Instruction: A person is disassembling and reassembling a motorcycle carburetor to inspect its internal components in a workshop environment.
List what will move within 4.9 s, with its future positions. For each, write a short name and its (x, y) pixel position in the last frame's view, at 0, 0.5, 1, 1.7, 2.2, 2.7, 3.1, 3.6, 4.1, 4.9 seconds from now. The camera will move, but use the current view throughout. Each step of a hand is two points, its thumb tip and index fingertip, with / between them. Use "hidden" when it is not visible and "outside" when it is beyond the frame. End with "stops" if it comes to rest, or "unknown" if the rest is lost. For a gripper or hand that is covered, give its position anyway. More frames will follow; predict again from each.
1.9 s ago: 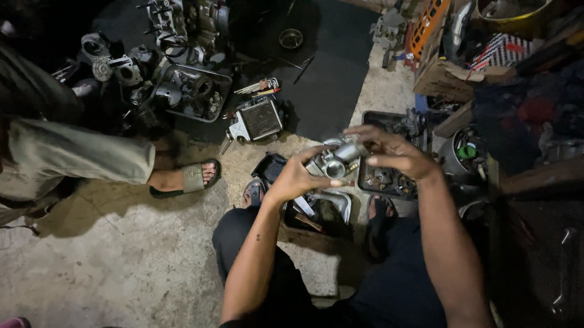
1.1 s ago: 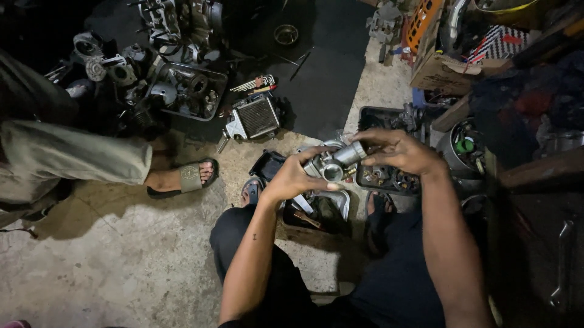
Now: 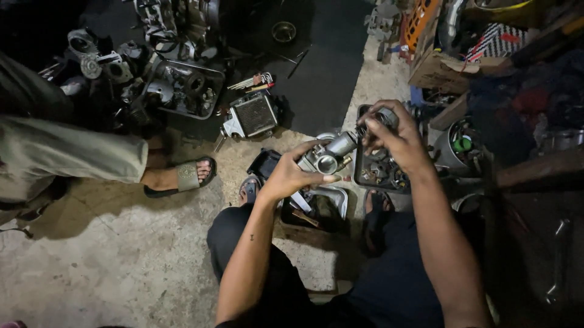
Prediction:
silver carburetor body: (327, 156) (329, 156) (326, 148) (313, 198) (311, 196) (291, 162) (275, 132) (292, 134) (285, 140) (291, 146)
carburetor cap with coil spring: (377, 123) (394, 119) (403, 113) (387, 125) (380, 127) (376, 131) (382, 131) (345, 184) (338, 198) (335, 207)
left hand: (330, 179)/(324, 143) (334, 182)/(327, 140) (339, 176)/(314, 137) (308, 202)/(302, 181) (303, 201)/(295, 174) (320, 173)/(272, 157) (262, 146)/(257, 127) (289, 151)/(258, 129) (283, 151)/(254, 127) (293, 161)/(264, 132)
right hand: (371, 120)/(372, 108) (396, 107)/(396, 99) (428, 100)/(417, 101) (407, 110)/(399, 104) (400, 114)/(392, 108) (391, 116)/(389, 110) (382, 123)/(381, 118) (352, 170)/(350, 171) (353, 192)/(351, 193) (341, 209)/(350, 207)

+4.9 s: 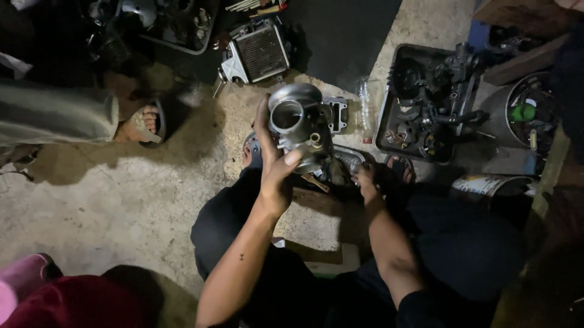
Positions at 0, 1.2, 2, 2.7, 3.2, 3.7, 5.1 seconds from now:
silver carburetor body: (299, 126) (307, 115) (311, 110) (322, 145) (323, 134) (328, 129) (341, 154)
olive green cloth: (339, 172) hidden hidden hidden hidden (406, 95) (393, 127)
left hand: (300, 153)/(264, 98) (308, 141)/(273, 85) (314, 144)/(282, 77) (335, 188)/(298, 103) (336, 168)/(301, 86) (342, 166)/(309, 85) (348, 196)/(333, 99)
right hand: (358, 166)/(368, 163) (335, 158)/(337, 149) (329, 151)/(329, 141) (353, 138)/(349, 129) (373, 136)/(366, 128) (445, 88)/(445, 65) (393, 135)/(393, 104)

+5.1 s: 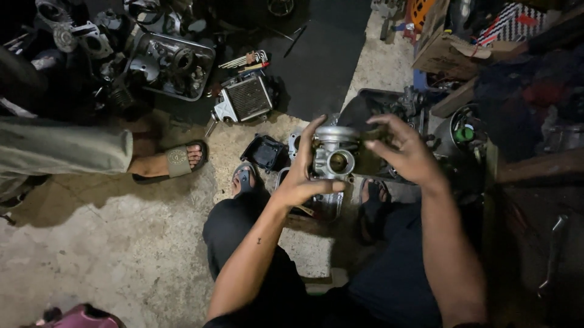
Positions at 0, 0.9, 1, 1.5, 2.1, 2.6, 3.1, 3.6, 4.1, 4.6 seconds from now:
silver carburetor body: (334, 155) (328, 156) (328, 157) (324, 155) (322, 153) (326, 152) (328, 154) (322, 151) (310, 135) (313, 139)
olive green cloth: (370, 137) (378, 141) (377, 145) (378, 145) (370, 160) (362, 166) (364, 170) (353, 167) (332, 186) (347, 162)
left hand: (343, 186)/(324, 115) (346, 182)/(311, 116) (345, 182)/(311, 117) (344, 184)/(302, 117) (342, 180)/(301, 116) (342, 174)/(303, 112) (340, 179)/(321, 112) (322, 170)/(313, 112) (319, 146)/(301, 118) (320, 158)/(304, 118)
right hand: (371, 145)/(367, 121) (381, 125)/(404, 128) (381, 124)/(401, 129) (400, 118)/(401, 131) (383, 141)/(382, 138) (377, 188)/(368, 166) (361, 183)/(344, 161) (342, 184)/(332, 171) (350, 164)/(341, 147) (334, 176)/(330, 172)

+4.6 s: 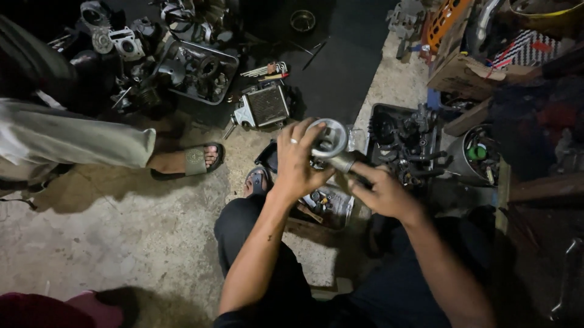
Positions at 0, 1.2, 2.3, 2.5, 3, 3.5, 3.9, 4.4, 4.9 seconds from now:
silver carburetor body: (329, 146) (310, 136) (330, 145) (331, 149) (331, 143) (330, 143) (324, 143) (336, 143) (323, 147)
olive green cloth: (361, 169) (377, 170) (346, 180) (359, 177) (358, 165) (353, 174) (352, 175) (359, 167) (354, 170)
left hand: (335, 165)/(323, 124) (325, 147)/(276, 111) (338, 158)/(322, 128) (342, 154)/(327, 137) (337, 164)/(324, 126) (336, 157)/(322, 128) (338, 147)/(313, 132) (336, 163)/(330, 129) (339, 143)/(315, 146)
right hand: (348, 183)/(344, 178) (399, 175)/(396, 140) (364, 182)/(344, 171) (362, 181)/(348, 176) (358, 186)/(347, 179) (357, 177)/(349, 163) (364, 177)/(358, 174) (368, 180)/(354, 171) (382, 172)/(371, 167)

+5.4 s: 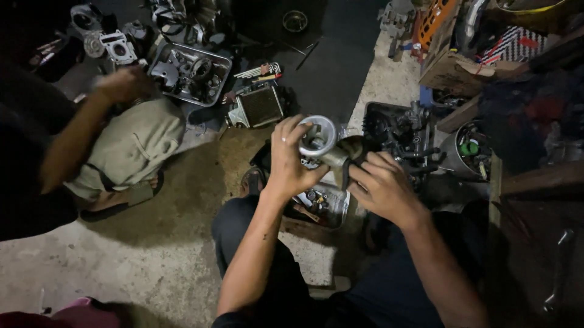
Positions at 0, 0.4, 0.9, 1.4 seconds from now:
olive green cloth: (350, 159) (366, 164) (356, 167) (351, 176)
left hand: (328, 160)/(309, 124) (326, 156)/(294, 110) (337, 161)/(304, 113) (336, 158)/(317, 136)
right hand: (355, 174)/(347, 173) (382, 176)/(376, 163) (366, 185)/(365, 179) (355, 185)/(341, 173)

